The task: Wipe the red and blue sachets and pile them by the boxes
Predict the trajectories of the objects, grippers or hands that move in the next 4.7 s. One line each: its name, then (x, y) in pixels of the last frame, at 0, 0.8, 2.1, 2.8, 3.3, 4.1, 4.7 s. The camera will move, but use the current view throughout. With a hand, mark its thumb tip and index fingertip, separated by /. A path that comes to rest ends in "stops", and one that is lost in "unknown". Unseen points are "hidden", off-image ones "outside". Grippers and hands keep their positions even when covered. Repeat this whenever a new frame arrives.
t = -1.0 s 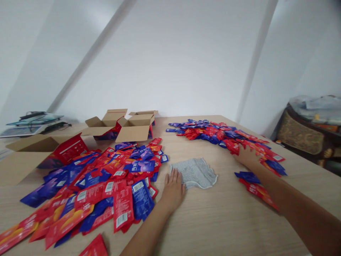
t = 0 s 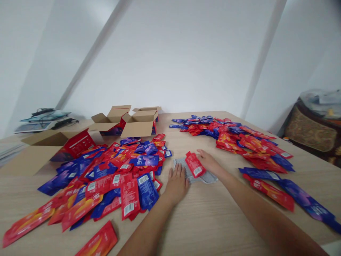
red sachet: (217, 151) (206, 164) (201, 160) (188, 160) (191, 146) (187, 164) (187, 155)
left hand: (188, 179)/(185, 168) (188, 180)/(185, 169) (188, 180)/(185, 169) (188, 183)/(193, 181) (184, 184)/(192, 181) (187, 184)/(195, 178) (185, 184)/(196, 180)

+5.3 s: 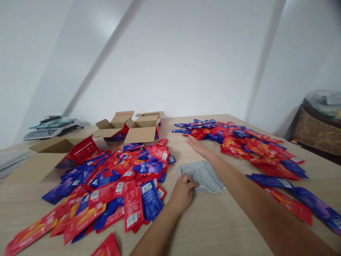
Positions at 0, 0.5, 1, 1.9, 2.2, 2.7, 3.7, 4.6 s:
red sachet: hidden (229, 150) (194, 173) (206, 169) (194, 172) (201, 167) (190, 168) (199, 151)
left hand: (189, 190)/(201, 186) (188, 191)/(200, 186) (189, 187)/(191, 180) (191, 189)/(189, 176) (192, 188)/(189, 175) (192, 189)/(189, 177) (191, 192)/(201, 189) (189, 193)/(200, 187)
right hand: (188, 141)/(187, 139) (234, 151)/(233, 149) (194, 159)/(193, 155) (208, 166)/(204, 156) (201, 165)/(195, 157) (203, 170)/(199, 164) (197, 177)/(188, 169) (203, 153)/(201, 146)

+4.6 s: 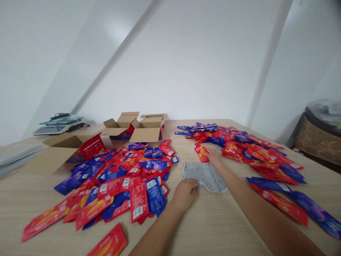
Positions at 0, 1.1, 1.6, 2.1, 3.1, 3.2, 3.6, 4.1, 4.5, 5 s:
red sachet: (202, 152) (189, 151) (148, 160) stops
red sachet: hidden hidden (226, 150) (210, 149) (205, 149) (204, 147) (199, 163) (201, 175) (209, 172) (204, 170)
left hand: (191, 191)/(201, 186) (190, 190)/(201, 186) (190, 188)/(200, 186) (190, 189)/(200, 185) (190, 190)/(201, 185) (191, 189)/(201, 185) (192, 184)/(194, 174) (196, 186)/(193, 176) (195, 186)/(193, 177) (199, 187)/(198, 177)
right hand: (205, 154)/(203, 148) (189, 149)/(187, 146) (222, 151)/(226, 141) (218, 152)/(216, 147) (206, 150)/(205, 146) (205, 149)/(204, 149) (201, 156)/(200, 152) (198, 172)/(196, 165) (209, 169)/(206, 158) (205, 163)/(203, 153)

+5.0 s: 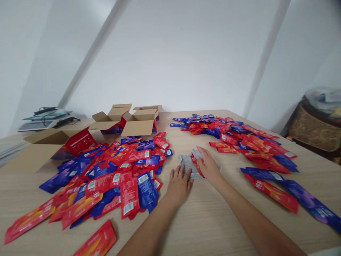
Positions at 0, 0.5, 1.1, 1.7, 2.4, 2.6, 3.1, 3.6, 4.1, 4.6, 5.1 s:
red sachet: (197, 163) (197, 171) (190, 167) (209, 158) (202, 164) (203, 161) (187, 165) (186, 154) (196, 147) (191, 163) (192, 162)
left hand: (192, 181)/(191, 170) (191, 181)/(190, 171) (191, 181)/(187, 168) (190, 181)/(187, 170) (193, 188)/(200, 176) (199, 188)/(203, 178) (199, 190)/(202, 182) (196, 191)/(204, 182) stops
right hand: (198, 156)/(196, 146) (206, 161)/(204, 155) (191, 169)/(189, 161) (213, 158)/(212, 148) (201, 168)/(199, 158) (206, 166)/(202, 156) (192, 170)/(187, 165) (187, 159)/(185, 153) (199, 147)/(197, 142) (200, 165)/(194, 158) (215, 152)/(212, 145)

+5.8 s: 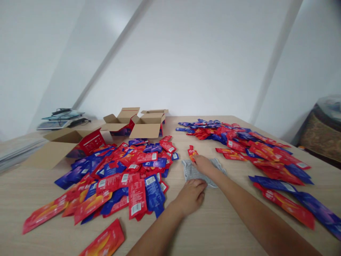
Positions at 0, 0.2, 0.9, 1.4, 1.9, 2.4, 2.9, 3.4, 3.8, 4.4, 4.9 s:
red sachet: (193, 155) (195, 149) (156, 153) stops
red sachet: (225, 151) (225, 151) (222, 151) (208, 145) (183, 171) (190, 161) (195, 165) (213, 160) (218, 152) (199, 170) (208, 163)
left hand: (203, 196)/(211, 186) (203, 196)/(210, 186) (203, 195)/(209, 185) (201, 195)/(209, 185) (201, 195)/(208, 189) (202, 195)/(210, 186) (193, 184)/(199, 181) (193, 185)/(196, 182) (197, 185)/(198, 177) (198, 187)/(196, 176) (198, 187)/(194, 176)
right hand: (193, 163)/(192, 159) (195, 152)/(194, 151) (223, 153)/(221, 146) (212, 146)/(207, 144) (193, 171)/(188, 164) (196, 164)/(193, 162) (201, 168)/(199, 161) (208, 169)/(209, 162) (223, 154)/(219, 153) (202, 172)/(199, 166) (216, 167)/(214, 161)

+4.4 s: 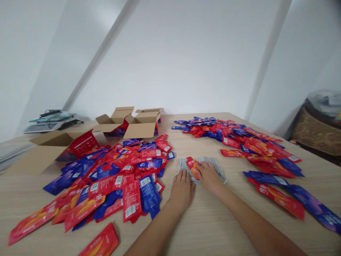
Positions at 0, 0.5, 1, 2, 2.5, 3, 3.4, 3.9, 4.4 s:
red sachet: (194, 168) (203, 160) (187, 168) (196, 150) (194, 163) (197, 150) (177, 139) (160, 153) (160, 153)
grey cloth: (202, 169) (195, 169) (201, 167) (198, 170) (198, 169) (197, 171) (196, 170) (201, 170) (202, 170)
left hand: (193, 185)/(191, 174) (193, 185)/(189, 174) (199, 190)/(200, 180) (195, 189)/(199, 180) (195, 188)/(199, 180) stops
right hand: (197, 170)/(194, 164) (211, 164)/(209, 158) (200, 176)/(189, 167) (201, 150)/(195, 157) (198, 167)/(192, 160) (198, 156)/(193, 151) (184, 137)/(182, 133) (222, 154)/(224, 150) (231, 160)/(225, 154)

